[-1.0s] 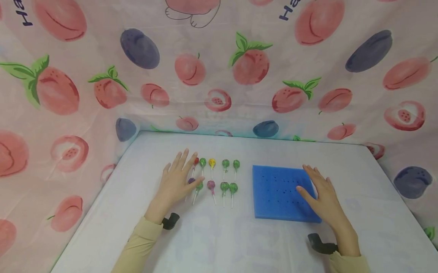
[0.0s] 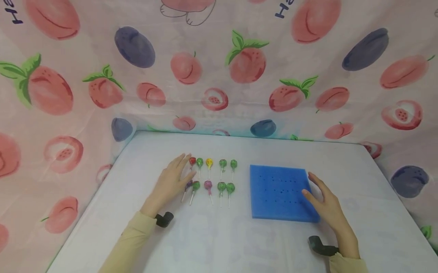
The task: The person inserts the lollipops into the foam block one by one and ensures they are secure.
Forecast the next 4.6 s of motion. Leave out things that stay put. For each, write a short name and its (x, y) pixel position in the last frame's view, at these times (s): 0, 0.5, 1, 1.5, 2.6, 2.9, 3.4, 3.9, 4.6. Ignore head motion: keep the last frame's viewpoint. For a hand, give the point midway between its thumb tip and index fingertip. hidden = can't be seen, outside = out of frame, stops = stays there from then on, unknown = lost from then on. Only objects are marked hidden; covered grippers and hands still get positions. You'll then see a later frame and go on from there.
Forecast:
left hand: (194, 163) (193, 163) (194, 161) (191, 160) (194, 158) (195, 158) (195, 159) (193, 157) (189, 156)
right hand: (307, 180) (308, 183) (310, 187) (307, 192) stops

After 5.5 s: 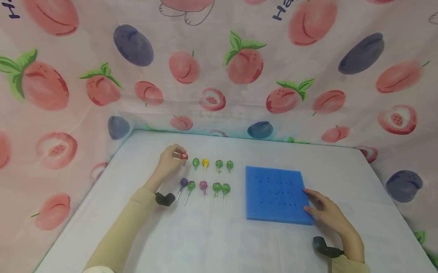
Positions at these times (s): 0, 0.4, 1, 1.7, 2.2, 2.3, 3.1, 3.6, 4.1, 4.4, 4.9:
red lollipop: (185, 156) (189, 155) (200, 156) (219, 159) (233, 160) (237, 161) (259, 166) (271, 168) (282, 167) (287, 168) (289, 172)
left hand: (187, 156) (192, 156) (203, 157) (221, 159) (237, 161) (239, 162) (261, 166) (273, 168) (285, 168) (289, 170) (291, 173)

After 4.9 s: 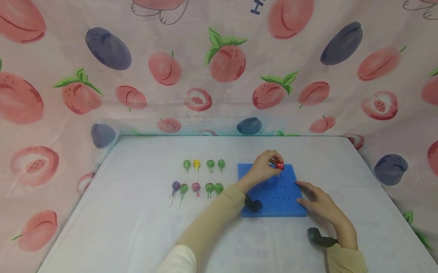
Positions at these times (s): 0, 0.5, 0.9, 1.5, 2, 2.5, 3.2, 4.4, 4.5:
left hand: (282, 167) (283, 170) (283, 171) (283, 171) (284, 171) (282, 169) (270, 171) (223, 165) (217, 163)

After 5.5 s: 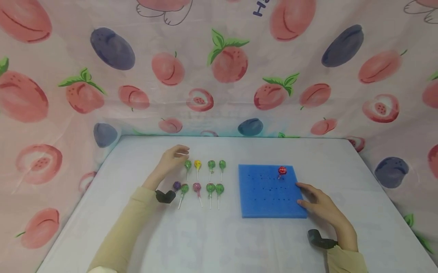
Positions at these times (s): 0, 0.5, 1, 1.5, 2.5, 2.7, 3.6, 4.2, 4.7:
green lollipop: (188, 165) (188, 165) (188, 165) (188, 164) (185, 163) (184, 163) (185, 158) (197, 158) (210, 162)
left hand: (190, 153) (186, 156) (189, 161) (190, 161) (188, 161) (187, 161) (188, 156) (200, 158) (214, 162)

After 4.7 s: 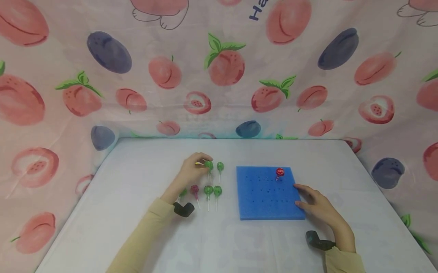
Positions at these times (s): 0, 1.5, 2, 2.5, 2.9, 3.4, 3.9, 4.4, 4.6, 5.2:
green lollipop: (208, 165) (251, 167) (264, 167) (268, 168) (270, 168) (270, 169) (270, 170) (269, 172) stops
left hand: (212, 164) (255, 166) (267, 167) (271, 168) (274, 167) (274, 168) (274, 169) (273, 171) stops

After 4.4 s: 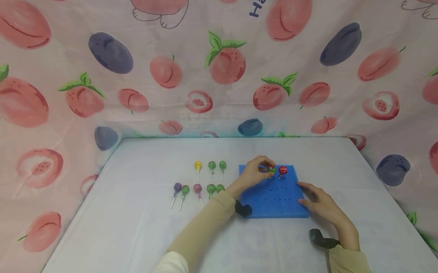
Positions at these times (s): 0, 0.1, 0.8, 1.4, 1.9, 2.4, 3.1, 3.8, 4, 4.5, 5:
left hand: (275, 169) (275, 170) (276, 172) (278, 172) (272, 170) (257, 170) (231, 163) (208, 158) (203, 156) (198, 156) (198, 160)

